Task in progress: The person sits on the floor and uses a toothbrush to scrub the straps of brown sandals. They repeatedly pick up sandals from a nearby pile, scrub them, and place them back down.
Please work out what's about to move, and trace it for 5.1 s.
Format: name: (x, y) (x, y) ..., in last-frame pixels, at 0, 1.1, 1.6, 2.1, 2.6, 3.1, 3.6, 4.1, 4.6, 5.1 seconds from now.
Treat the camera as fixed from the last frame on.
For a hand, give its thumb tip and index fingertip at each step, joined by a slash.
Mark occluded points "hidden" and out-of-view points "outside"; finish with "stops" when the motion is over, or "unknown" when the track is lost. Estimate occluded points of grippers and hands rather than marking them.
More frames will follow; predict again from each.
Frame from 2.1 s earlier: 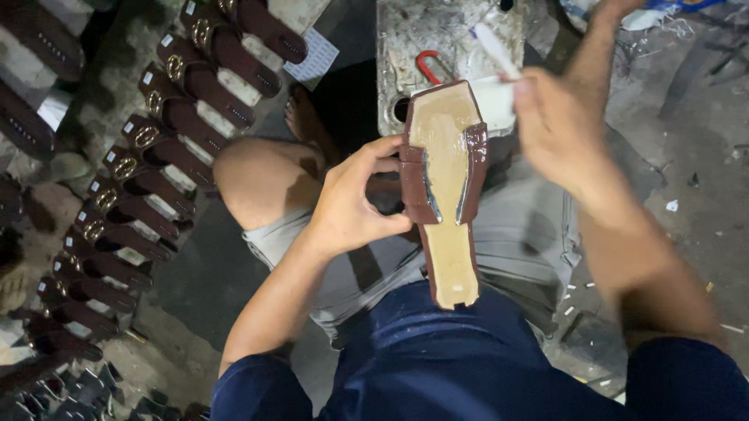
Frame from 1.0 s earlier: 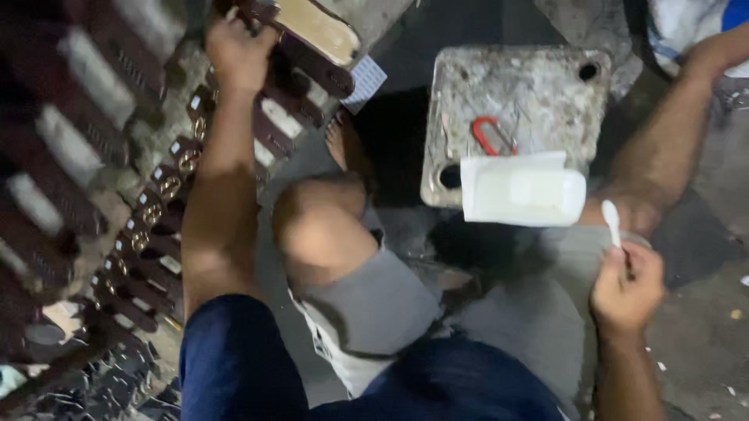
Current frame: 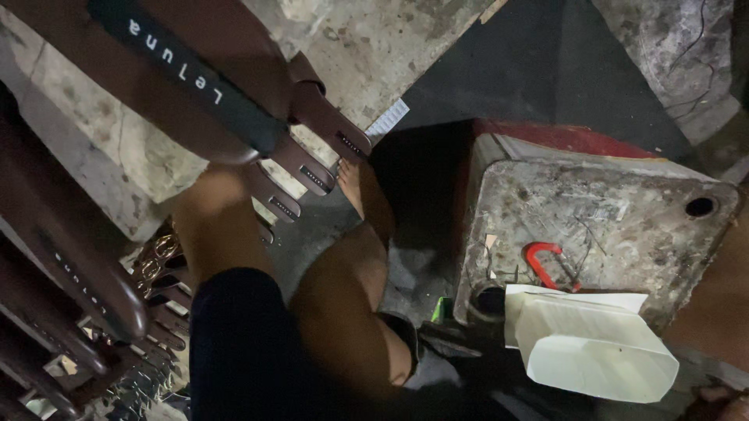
white toothbrush with blue bristles: (748, 401) outside outside (642, 319) outside outside outside outside outside outside
brown sandal with tan underside: (325, 115) (296, 212) outside outside outside outside outside outside outside outside
left hand: (210, 44)/(181, 30) (303, 225)/(258, 174) outside outside outside outside outside outside outside outside
right hand: (723, 383)/(717, 374) outside outside (666, 328)/(659, 311) outside outside outside outside outside outside

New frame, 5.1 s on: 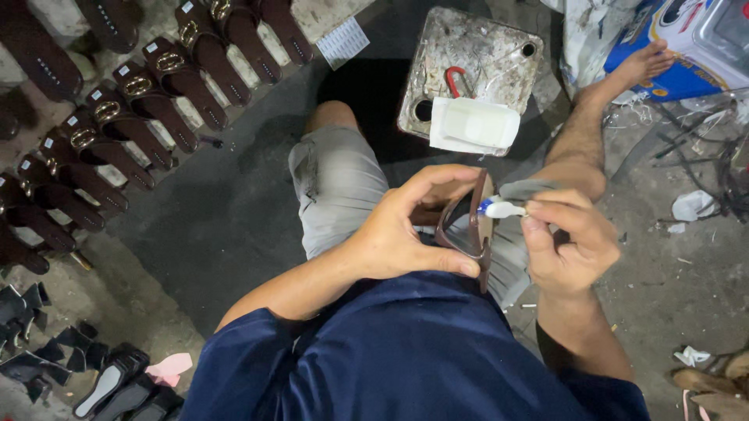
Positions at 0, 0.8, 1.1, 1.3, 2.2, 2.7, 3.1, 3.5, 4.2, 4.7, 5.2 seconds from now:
white toothbrush with blue bristles: (518, 210) (517, 211) (521, 215) (520, 220) (526, 136) (524, 150) (487, 194) (480, 230) (496, 164) (492, 224) (491, 214)
brown sandal with tan underside: (475, 228) (480, 241) (482, 245) (478, 249) (431, 205) (420, 190) (451, 217) (441, 211) (455, 230) (442, 195) (438, 193)
left hand: (467, 273)/(473, 173) (468, 277)/(480, 180) (468, 279)/(480, 183) (465, 279)/(481, 179) (407, 180)/(421, 152) (396, 165)/(399, 128) (436, 203)/(434, 137) (424, 202)/(416, 134) (441, 218)/(445, 150) (426, 185)/(405, 124) (427, 186)/(397, 123)
right hand: (526, 213)/(535, 208) (527, 207)/(538, 202) (534, 210)/(540, 205) (535, 215)/(540, 208) (519, 132)/(523, 120) (531, 154)/(534, 147) (495, 204)/(499, 193) (493, 223)/(499, 216) (512, 176)/(516, 166) (500, 225)/(508, 216) (499, 218)/(507, 209)

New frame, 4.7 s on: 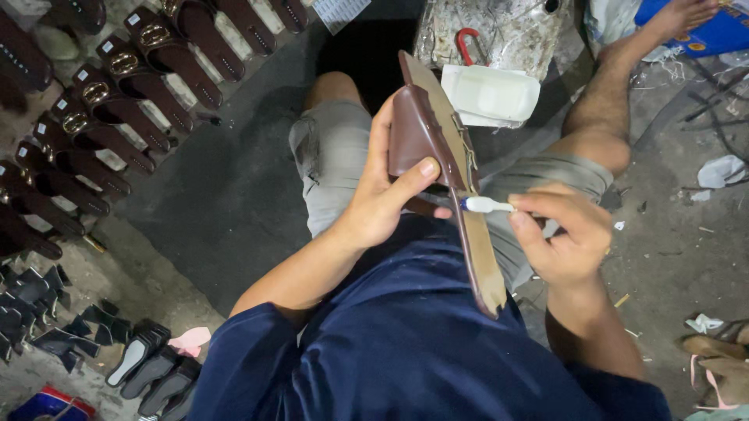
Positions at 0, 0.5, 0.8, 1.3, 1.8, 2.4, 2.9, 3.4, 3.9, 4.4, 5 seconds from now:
white toothbrush with blue bristles: (503, 207) (502, 197) (507, 220) (566, 220) (523, 107) (525, 161) (474, 199) (485, 226) (506, 208) (518, 186) (517, 187)
brown sandal with tan underside: (447, 178) (443, 176) (436, 165) (482, 149) (421, 113) (419, 151) (445, 162) (442, 158) (464, 172) (477, 187) (478, 186)
left hand: (430, 169)/(405, 98) (430, 170)/(396, 97) (421, 150)/(385, 80) (452, 187)/(414, 102) (437, 176)/(390, 98) (432, 167)/(402, 145) (443, 179)/(438, 177) (442, 177)/(437, 158) (459, 207)/(454, 155) (467, 237)/(474, 166) (468, 251)/(473, 160)
right hand: (513, 207)/(521, 198) (511, 200)/(520, 191) (511, 220)/(521, 213) (526, 194)/(552, 189) (529, 109)/(527, 100) (539, 173)/(537, 161) (482, 206)/(484, 195) (491, 229)/(494, 221) (511, 211)/(520, 202) (530, 192)/(537, 184) (523, 193)/(535, 185)

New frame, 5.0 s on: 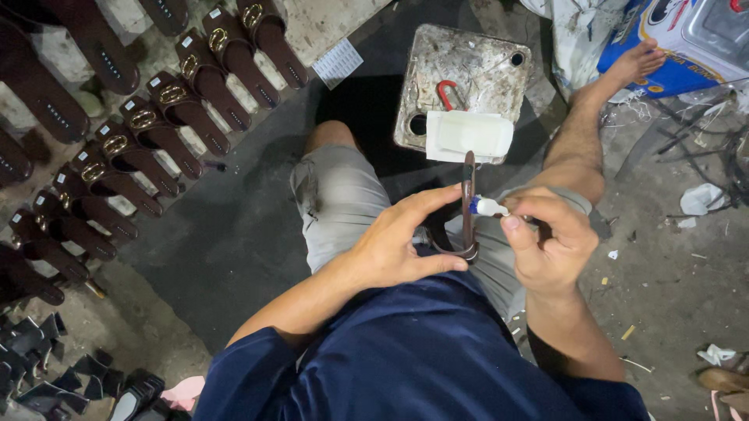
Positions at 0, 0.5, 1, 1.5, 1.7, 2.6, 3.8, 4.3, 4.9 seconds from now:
white toothbrush with blue bristles: (501, 210) (523, 150) (519, 154) (496, 195) (495, 202) (448, 238) (478, 213) (479, 225) (473, 240)
brown sandal with tan underside: (466, 210) (462, 206) (460, 206) (454, 198) (458, 197) (417, 168) (444, 187) stops
left hand: (461, 271)/(459, 187) (435, 237)/(461, 188) (427, 224)/(459, 183) (420, 215)/(455, 172) (422, 215)/(455, 170) (376, 164)/(414, 142) (413, 224)/(427, 217) (418, 229)/(432, 226) (407, 213)/(427, 217)
right hand: (506, 215)/(516, 207) (531, 170)/(538, 159) (530, 165)/(540, 158) (504, 197)/(513, 191) (503, 199)/(513, 195) (469, 242)/(468, 232) (488, 220)/(491, 211) (495, 223)/(501, 218) (489, 233)/(495, 228)

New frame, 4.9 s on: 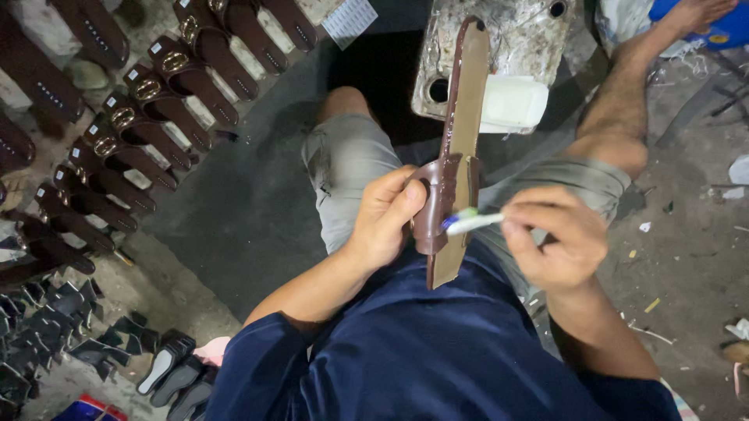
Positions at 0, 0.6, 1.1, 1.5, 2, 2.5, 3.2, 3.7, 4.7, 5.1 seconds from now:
white toothbrush with blue bristles: (489, 219) (480, 220) (477, 233) (479, 226) (560, 110) (544, 43) outside (669, 46) (673, 63) (650, 155)
brown sandal with tan underside: (456, 158) (450, 156) (446, 149) (451, 156) (456, 169) (427, 174) (438, 39) outside outside outside
brown sandal with gold buckle: (293, 18) (293, 18) (293, 18) (293, 18) (293, 18) (293, 18) (293, 18) (293, 18) (293, 18) outside
left hand: (416, 190)/(438, 193) (409, 178)/(430, 184) (402, 169)/(421, 184) (409, 179)/(433, 185) (420, 183)/(457, 180) (452, 191)/(463, 166) (444, 25)/outside outside outside outside
right hand: (507, 211)/(514, 206) (503, 214)/(505, 209) (495, 221)/(502, 220) (502, 223)/(503, 214) (528, 144)/(523, 134) (530, 105)/(481, 104) outside (627, 41)/(635, 51) (628, 57)/(634, 70) (624, 140)/(629, 149)

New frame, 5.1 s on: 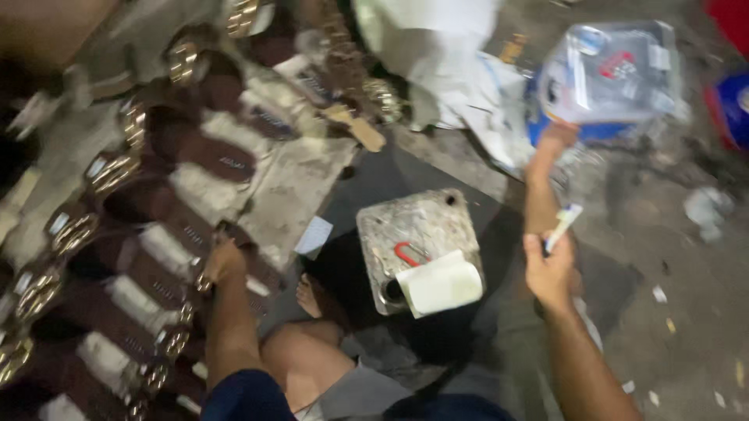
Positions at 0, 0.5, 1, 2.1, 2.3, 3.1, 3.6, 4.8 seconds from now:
white toothbrush with blue bristles: (558, 232) (461, 296) (452, 280) (459, 411) (460, 402) outside outside (458, 415)
brown sandal with gold buckle: (248, 257) (319, 344) (411, 358) (421, 352) (427, 357) (440, 376) (450, 385) (449, 410)
left hand: (231, 230)/(209, 221) (283, 356)/(280, 325) (343, 394)/(379, 361) outside outside outside outside outside
right hand: (531, 231)/(541, 235) (457, 298)/(451, 291) (469, 285)/(465, 275) (474, 411)/(469, 406) (476, 406)/(473, 400) outside/(483, 420) outside (466, 407)/(469, 408)

